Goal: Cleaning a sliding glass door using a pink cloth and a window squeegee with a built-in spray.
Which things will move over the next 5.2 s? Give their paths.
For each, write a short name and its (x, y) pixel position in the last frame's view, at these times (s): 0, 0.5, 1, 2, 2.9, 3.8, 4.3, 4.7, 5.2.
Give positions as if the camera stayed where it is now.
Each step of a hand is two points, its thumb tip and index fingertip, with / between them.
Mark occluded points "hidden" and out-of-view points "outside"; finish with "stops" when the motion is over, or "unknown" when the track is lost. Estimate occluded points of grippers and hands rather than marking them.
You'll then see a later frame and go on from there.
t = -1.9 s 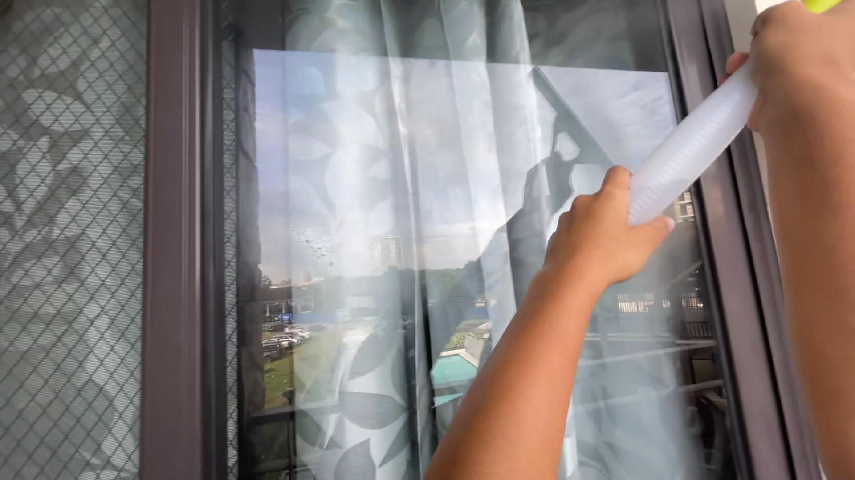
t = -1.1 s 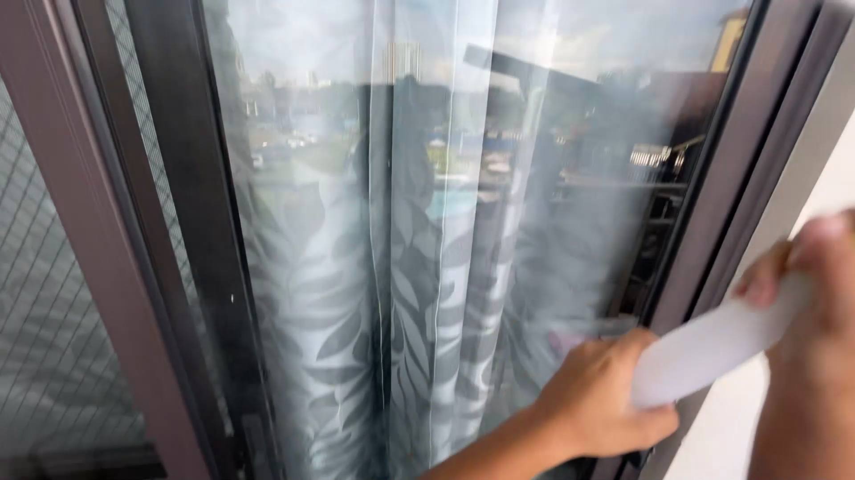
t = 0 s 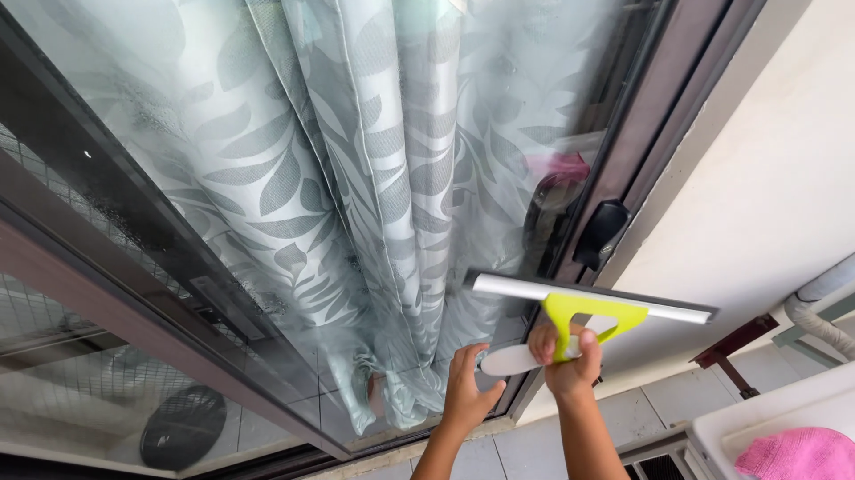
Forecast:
green and white spray squeegee: (568, 340) (571, 328) (521, 323) (505, 329) (554, 366) (473, 404) (371, 417) (343, 438) (336, 451)
left hand: (501, 384)/(488, 346) (518, 385)/(493, 338) (509, 373)/(488, 350) (486, 374)/(466, 357) (525, 415)/(505, 385) (478, 456)/(454, 409) (376, 427)/(384, 421) (339, 451)/(358, 439) (330, 468)/(350, 458)
right hand: (589, 333)/(553, 353) (598, 316)/(558, 342) (587, 304)/(527, 293) (522, 332)/(517, 318) (573, 358)/(540, 386) (480, 404)/(469, 433) (373, 426)/(375, 442) (341, 448)/(335, 453) (336, 463)/(339, 479)

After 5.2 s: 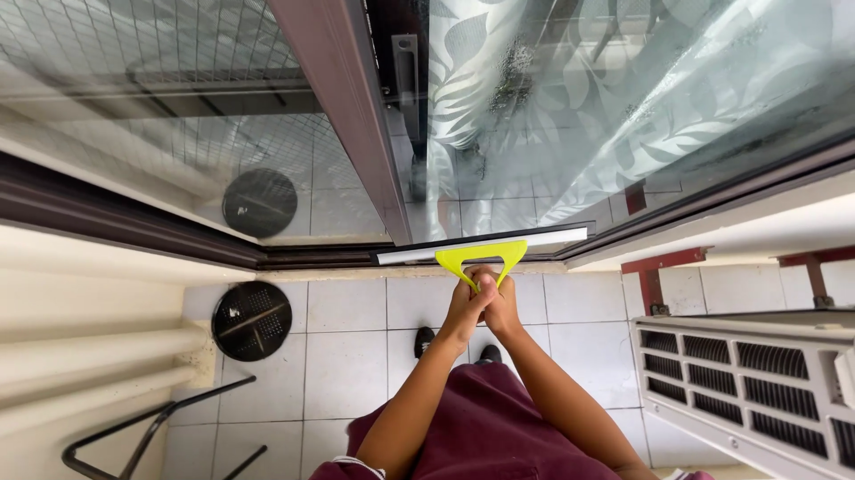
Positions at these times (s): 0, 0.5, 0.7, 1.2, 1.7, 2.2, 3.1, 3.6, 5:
green and white spray squeegee: (482, 267) (512, 292) (516, 287) (478, 286) (484, 295) (544, 279) (534, 285) (477, 294) (466, 296)
left hand: (491, 284)/(491, 275) (524, 305)/(522, 293) (525, 298)/(519, 286) (484, 296)/(482, 275) (488, 301)/(486, 281) (548, 292)/(548, 285) (538, 296)/(538, 281) (477, 309)/(481, 285) (476, 324)/(471, 314)
right hand: (482, 277)/(474, 289) (512, 299)/(510, 313) (513, 294)/(503, 304) (479, 293)/(468, 288) (483, 296)/(475, 289) (548, 276)/(535, 275) (530, 286)/(525, 292) (488, 303)/(472, 304) (464, 299)/(464, 309)

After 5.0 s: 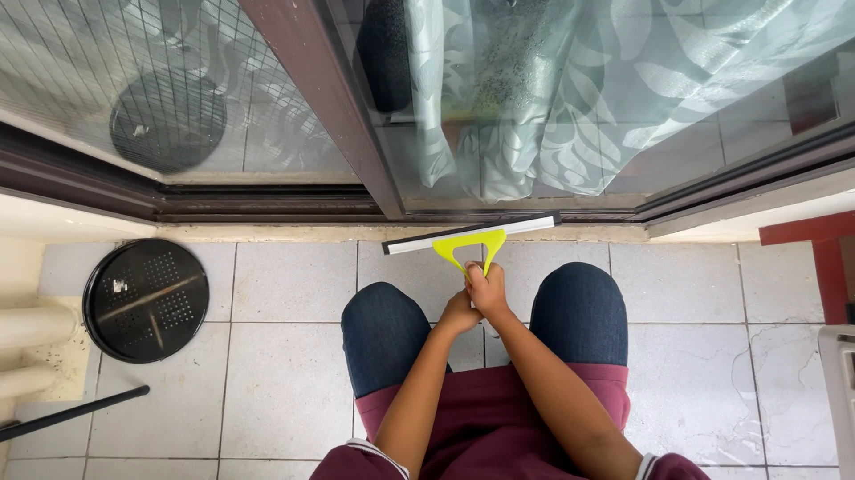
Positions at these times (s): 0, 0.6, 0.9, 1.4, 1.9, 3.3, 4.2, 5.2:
green and white spray squeegee: (473, 260) (569, 246) (618, 248) (628, 259) (634, 247) (554, 257) (505, 258) (500, 282)
left hand: (489, 310)/(481, 294) (525, 306)/(516, 273) (537, 300)/(531, 264) (541, 269)/(545, 243) (542, 256)/(553, 228) (478, 269)/(486, 248) (492, 295)/(475, 252) (511, 304)/(517, 279)
right hand: (470, 263)/(468, 283) (580, 238)/(554, 259) (644, 238)/(609, 257) (679, 256)/(635, 254) (683, 250)/(634, 233) (588, 254)/(561, 251) (533, 269)/(490, 275) (485, 288)/(481, 292)

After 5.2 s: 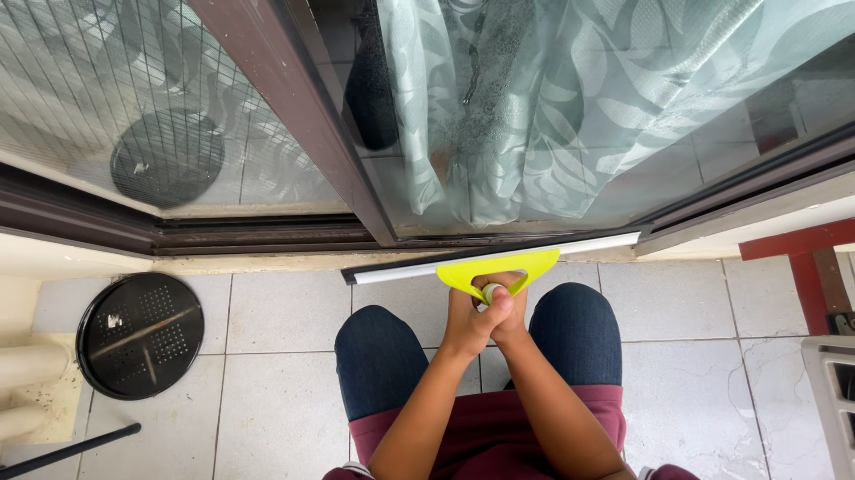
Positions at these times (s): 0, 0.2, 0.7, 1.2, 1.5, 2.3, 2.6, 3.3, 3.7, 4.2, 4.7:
green and white spray squeegee: (494, 283) (494, 282) (537, 282) (588, 269) (585, 276) (466, 276) (466, 277) (631, 146) outside (509, 157) hidden
left hand: (504, 301)/(509, 280) (501, 300)/(505, 271) (541, 296)/(548, 287) (597, 284)/(585, 277) (590, 291)/(592, 295) (467, 284)/(479, 282) (465, 283)/(477, 285) (686, 136)/(670, 137) outside/(535, 2) (502, 210)/(610, 175) unknown
right hand: (481, 288)/(477, 295) (487, 289)/(474, 294) (527, 287)/(513, 285) (570, 275)/(558, 287) (574, 282)/(557, 287) (469, 284)/(457, 287) (467, 284)/(456, 284) (624, 170)/(571, 190) outside/(418, 74) (566, 216)/(483, 255) unknown

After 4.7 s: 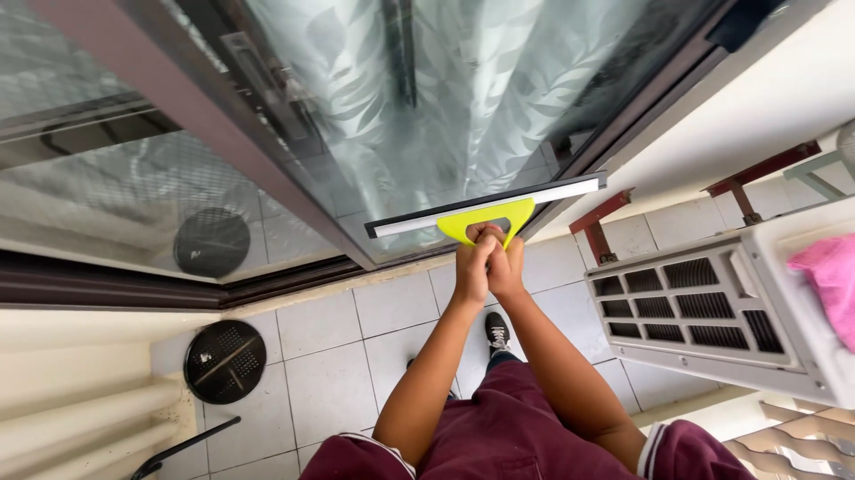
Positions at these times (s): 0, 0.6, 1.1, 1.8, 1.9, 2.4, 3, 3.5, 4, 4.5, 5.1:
green and white spray squeegee: (489, 231) (592, 212) (610, 227) (579, 221) (585, 214) (619, 205) (589, 226) (584, 221) (668, 178) (694, 190) (685, 201)
left hand: (488, 239)/(498, 236) (594, 254)/(573, 214) (594, 285)/(588, 262) (611, 227)/(599, 231) (614, 220)/(603, 223) (635, 202)/(630, 207) (608, 223)/(595, 235) (602, 219)/(596, 230) (687, 177)/(681, 171) (715, 195)/(704, 189) (706, 209)/(670, 204)
right hand: (484, 243)/(484, 249) (608, 207)/(580, 229) (661, 219)/(607, 247) (575, 227)/(565, 238) (580, 221)/(569, 231) (614, 208)/(596, 217) (590, 234)/(566, 241) (585, 229)/(562, 235) (652, 173)/(637, 187) (687, 191)/(657, 198) (689, 204)/(656, 208)

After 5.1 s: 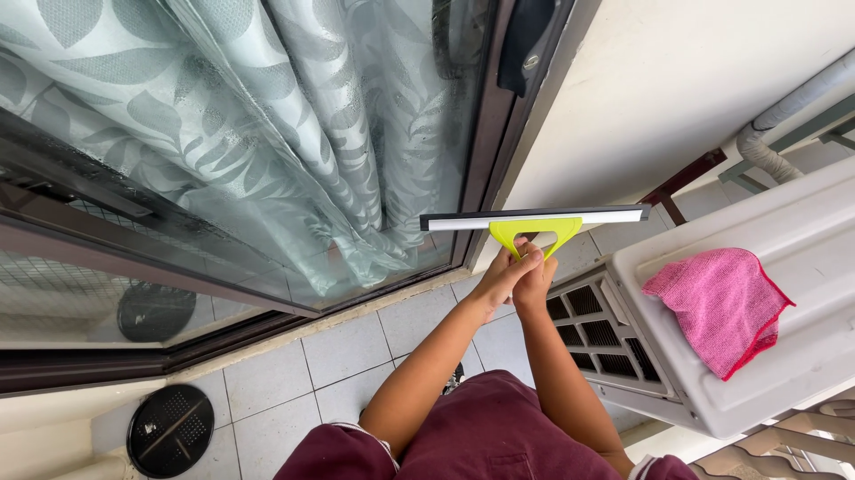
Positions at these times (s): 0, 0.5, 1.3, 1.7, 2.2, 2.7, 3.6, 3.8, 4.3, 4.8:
green and white spray squeegee: (532, 245) (592, 129) outside outside outside hidden hidden hidden hidden hidden
left hand: (537, 256)/(527, 247) (603, 138)/(601, 144) outside unknown
right hand: (534, 248)/(513, 252) (580, 125)/(560, 137) outside outside outside unknown

